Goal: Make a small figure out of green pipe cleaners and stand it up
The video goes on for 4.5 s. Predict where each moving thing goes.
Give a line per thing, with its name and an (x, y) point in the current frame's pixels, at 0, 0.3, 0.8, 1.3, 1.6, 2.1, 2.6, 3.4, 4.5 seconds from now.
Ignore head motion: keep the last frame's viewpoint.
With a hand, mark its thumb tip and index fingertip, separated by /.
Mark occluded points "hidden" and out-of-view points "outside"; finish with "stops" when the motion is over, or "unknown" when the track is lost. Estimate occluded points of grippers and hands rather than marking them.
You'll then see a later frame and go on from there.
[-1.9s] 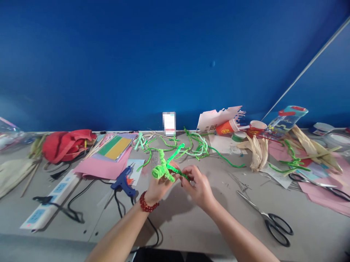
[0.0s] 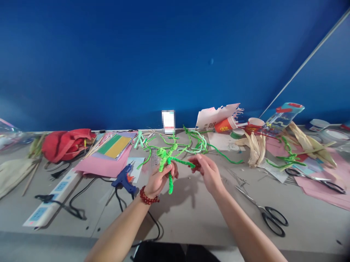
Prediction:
left hand: (171, 164)/(173, 176) (169, 160)/(174, 163) (171, 161)/(173, 159) (169, 159)/(170, 157) (173, 160)/(173, 158) (175, 161)/(173, 159) (175, 161)/(173, 160) (173, 159)/(171, 160) (182, 167)/(181, 168)
right hand: (197, 155)/(190, 161) (185, 168)/(187, 173) (186, 166)/(182, 174) (180, 175)/(182, 177) (183, 175)/(184, 177) (184, 176)/(184, 175) (184, 178)/(181, 181) (185, 178)/(183, 179) (186, 176)/(183, 172)

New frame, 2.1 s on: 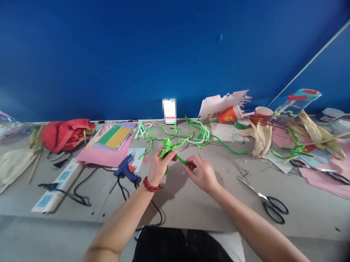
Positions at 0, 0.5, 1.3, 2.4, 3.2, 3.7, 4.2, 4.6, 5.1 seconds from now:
left hand: (176, 151)/(175, 149) (177, 152)/(174, 151) (175, 149)/(172, 150) (184, 158)/(182, 159) stops

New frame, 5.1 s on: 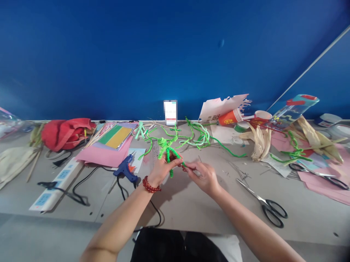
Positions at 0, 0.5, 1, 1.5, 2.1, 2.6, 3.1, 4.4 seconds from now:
green pipe cleaner figure: (167, 148) (167, 149) (170, 152) (170, 153) (172, 158) (171, 151) (178, 156) (188, 163)
left hand: (184, 160)/(181, 159) (185, 161)/(182, 159) (176, 152)/(182, 157) (180, 154)/(184, 158) (186, 163)/(186, 163) (180, 156)/(181, 155) (185, 160)/(185, 158) (184, 162)/(184, 164)
right hand: (188, 168)/(185, 167) (184, 170)/(185, 164) (184, 171)/(184, 167) (187, 168)/(183, 169) (189, 166)/(186, 175) (187, 169)/(186, 171) (188, 166)/(188, 164) (191, 163)/(191, 164)

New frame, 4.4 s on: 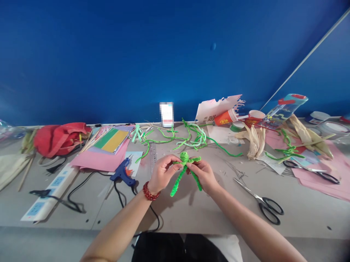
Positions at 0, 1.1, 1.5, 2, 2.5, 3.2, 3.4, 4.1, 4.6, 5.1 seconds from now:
left hand: (181, 164)/(181, 165) (179, 162)/(178, 161) (182, 164)/(179, 154) (183, 163)/(180, 160) (185, 164)/(184, 166) stops

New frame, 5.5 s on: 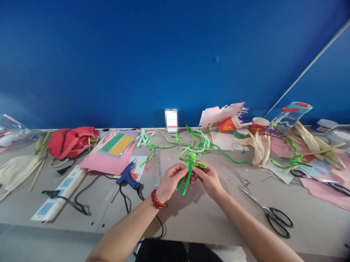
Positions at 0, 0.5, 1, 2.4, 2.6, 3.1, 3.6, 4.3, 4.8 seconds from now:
green pipe cleaner figure: (191, 164) (191, 165) (190, 166) (183, 163) (182, 163) (181, 159) (178, 157) stops
long green pipe cleaner: (226, 155) (226, 155) (226, 155) (226, 155) (226, 155) (221, 150) (221, 129) (216, 156) (199, 177)
left hand: (190, 169)/(189, 174) (190, 169)/(189, 176) (193, 170)/(194, 175) (187, 166)/(186, 173) (185, 166)/(185, 172) (184, 165)/(183, 171) (182, 163)/(181, 170) (180, 162)/(180, 168) (180, 162)/(181, 165)
right hand: (193, 168)/(193, 168) (192, 169)/(194, 171) (192, 169)/(195, 172) (192, 166)/(191, 165) (208, 148)/(206, 148) (236, 160)/(232, 160) (246, 121)/(241, 125) (214, 158)/(210, 158) (185, 168)/(189, 177)

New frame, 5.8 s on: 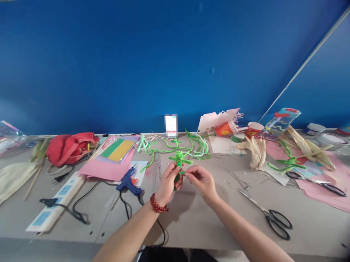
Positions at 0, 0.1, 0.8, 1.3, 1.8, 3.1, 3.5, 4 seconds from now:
green pipe cleaner figure: (179, 162) (181, 162) (184, 167) (198, 183) (196, 184) (181, 169) (200, 191) (194, 185)
long green pipe cleaner: (183, 174) (185, 170) (228, 205) (214, 179) (217, 140) (250, 221) (224, 179) (204, 146)
left hand: (182, 167)/(182, 167) (183, 168)/(182, 170) (182, 168)/(181, 175) (194, 183)/(190, 191) (192, 184)/(191, 194) (180, 168)/(177, 173) (195, 189)/(190, 197) (188, 184)/(184, 194)
right hand: (186, 173)/(187, 174) (188, 171)/(189, 172) (186, 171)/(188, 174) (196, 179)/(199, 178) (185, 177)/(192, 172) (196, 180)/(192, 184) (194, 181)/(194, 181) (186, 177)/(188, 177)

